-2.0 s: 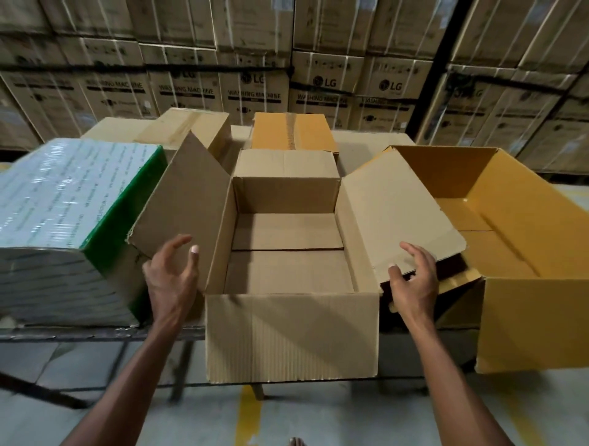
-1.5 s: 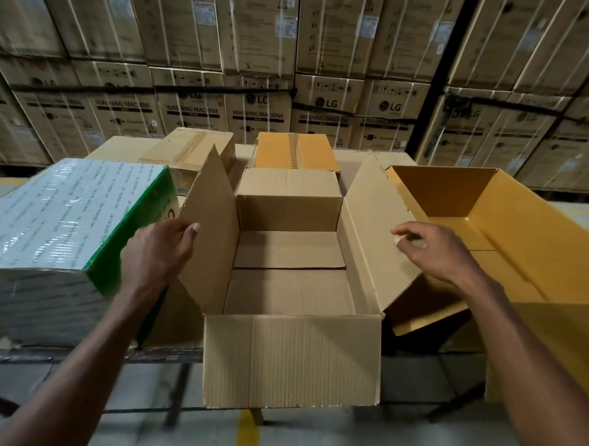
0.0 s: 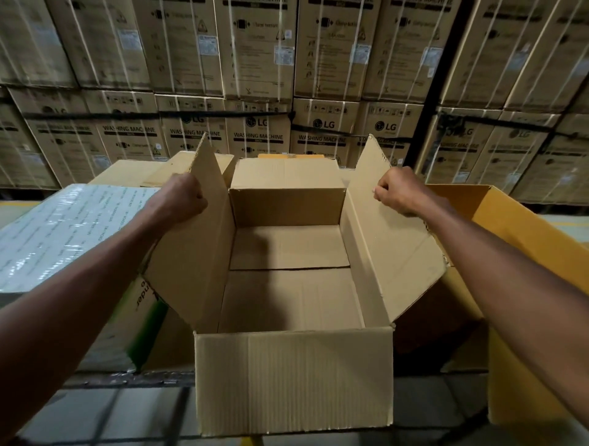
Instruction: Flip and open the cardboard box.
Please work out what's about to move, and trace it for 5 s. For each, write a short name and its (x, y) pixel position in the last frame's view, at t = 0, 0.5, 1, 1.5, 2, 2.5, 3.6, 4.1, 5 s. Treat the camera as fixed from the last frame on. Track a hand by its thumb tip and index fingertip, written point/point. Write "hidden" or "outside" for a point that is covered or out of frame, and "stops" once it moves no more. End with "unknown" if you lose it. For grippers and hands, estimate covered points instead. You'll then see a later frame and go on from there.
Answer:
plain brown open cardboard box: (290, 271) (296, 243) (420, 231) (588, 229) (587, 212) (550, 228) (493, 265) (486, 268) (492, 267)
left hand: (201, 200)/(198, 205) (181, 134)/(174, 140) (291, 72)/(285, 72) (518, 66)/(500, 58) (542, 82)/(542, 70) (500, 122)/(487, 113) (434, 206)/(428, 207) (429, 212)/(426, 212) (448, 210)/(445, 215)
right hand: (376, 191)/(385, 203) (420, 130)/(425, 148) outside outside outside outside (583, 203)/outside (573, 207)/(581, 219) (585, 211)/(588, 219)

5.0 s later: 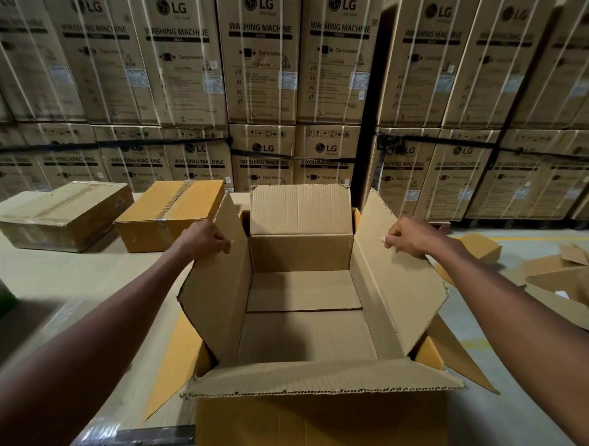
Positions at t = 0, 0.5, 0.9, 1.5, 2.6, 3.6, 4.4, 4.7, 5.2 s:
plain brown open cardboard box: (306, 303) (302, 306) (304, 306) (411, 267) stops
orange taped cardboard box: (171, 213) (171, 213) (171, 213) (171, 213) (171, 213) (171, 213) (166, 211) (152, 224) (109, 275)
left hand: (230, 243)/(227, 248) (219, 249)/(216, 247) (228, 248)/(225, 249) (221, 243)/(221, 239) outside (104, 250)/(108, 250) (121, 226)/(119, 221) (96, 249)/(94, 240) (27, 327)/(29, 308)
right hand: (382, 238)/(386, 248) (385, 240)/(398, 252) (391, 233)/(395, 247) (388, 226)/(381, 235) (46, 376)/(40, 393) (159, 243)/(171, 243) (184, 229)/(206, 228) (171, 239)/(197, 241) (131, 312)/(170, 297)

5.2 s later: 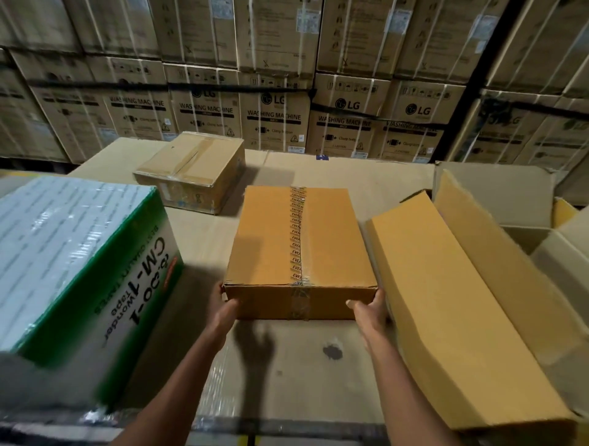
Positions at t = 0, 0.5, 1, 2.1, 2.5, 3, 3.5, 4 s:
orange taped cardboard box: (299, 251) (291, 329) (288, 339) (295, 290) (293, 297) (296, 279) (299, 291) (290, 347)
left hand: (241, 304)/(232, 281) (217, 432)/(192, 388) outside/(193, 415) (195, 377)/(144, 309) (194, 335)/(160, 289) (234, 361)/(200, 313) (228, 329)/(197, 307) (228, 346)/(212, 346)
right hand: (348, 299)/(380, 285) (354, 420)/(391, 400) (356, 441)/(394, 414) (403, 363)/(431, 302) (388, 341)/(428, 290) (349, 354)/(373, 320) (366, 337)/(381, 330) (350, 350)/(371, 342)

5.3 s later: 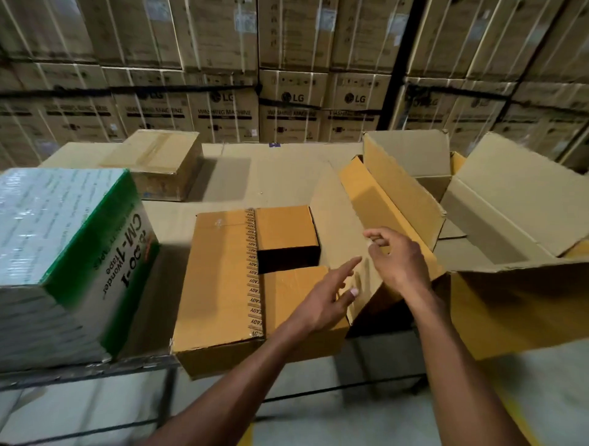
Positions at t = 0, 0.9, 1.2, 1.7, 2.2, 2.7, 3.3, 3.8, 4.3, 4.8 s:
orange taped cardboard box: (267, 280) (261, 280) (260, 282) (255, 285) (256, 286) (258, 280) (259, 276) (255, 285) (260, 294) (259, 288)
left hand: (359, 286)/(357, 255) (296, 301)/(296, 285) (260, 303)/(262, 285) (176, 282)/(165, 260) (137, 333)/(132, 328) (237, 289)/(237, 274) (249, 256)/(248, 263) (239, 287)/(238, 303) (252, 373)/(255, 357) (261, 316)/(257, 306)
right hand: (373, 243)/(366, 231) (298, 283)/(299, 273) (254, 293)/(250, 285) (178, 258)/(165, 258) (134, 317)/(133, 337) (248, 274)/(246, 275) (276, 249)/(278, 251) (271, 298)/(258, 296) (276, 367)/(267, 349) (259, 319)/(259, 306)

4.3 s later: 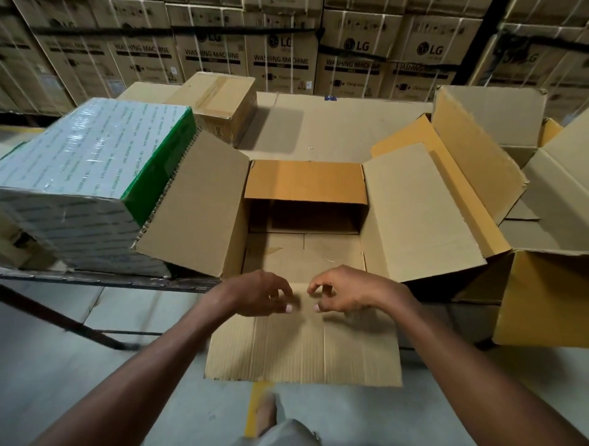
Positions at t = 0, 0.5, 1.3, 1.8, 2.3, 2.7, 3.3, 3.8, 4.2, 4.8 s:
orange taped cardboard box: (306, 239) (304, 235) (304, 224) (304, 232) stops
left hand: (291, 307)/(294, 295) (303, 261)/(299, 251) (293, 181)/(284, 152) (284, 173)/(284, 156) (283, 185)/(276, 168) (269, 229)/(263, 226) (237, 272)/(231, 254) (221, 245)/(218, 229) (217, 208)/(217, 200) (247, 173)/(227, 183)
right hand: (313, 307)/(306, 291) (301, 263)/(301, 252) (315, 183)/(323, 149) (316, 172)/(321, 142) (330, 184)/(336, 164) (365, 233)/(368, 216) (389, 286)/(394, 258) (407, 258)/(412, 229) (416, 217)/(414, 198) (383, 171)/(393, 187)

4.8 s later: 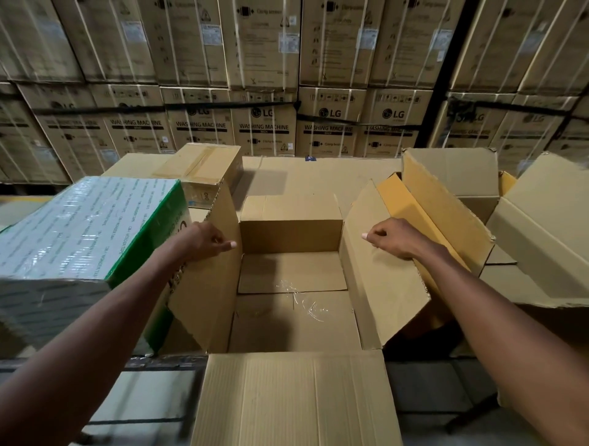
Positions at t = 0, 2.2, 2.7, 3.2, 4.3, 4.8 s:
orange taped cardboard box: (293, 292) (497, 102) outside (577, 150) (473, 230) (465, 251)

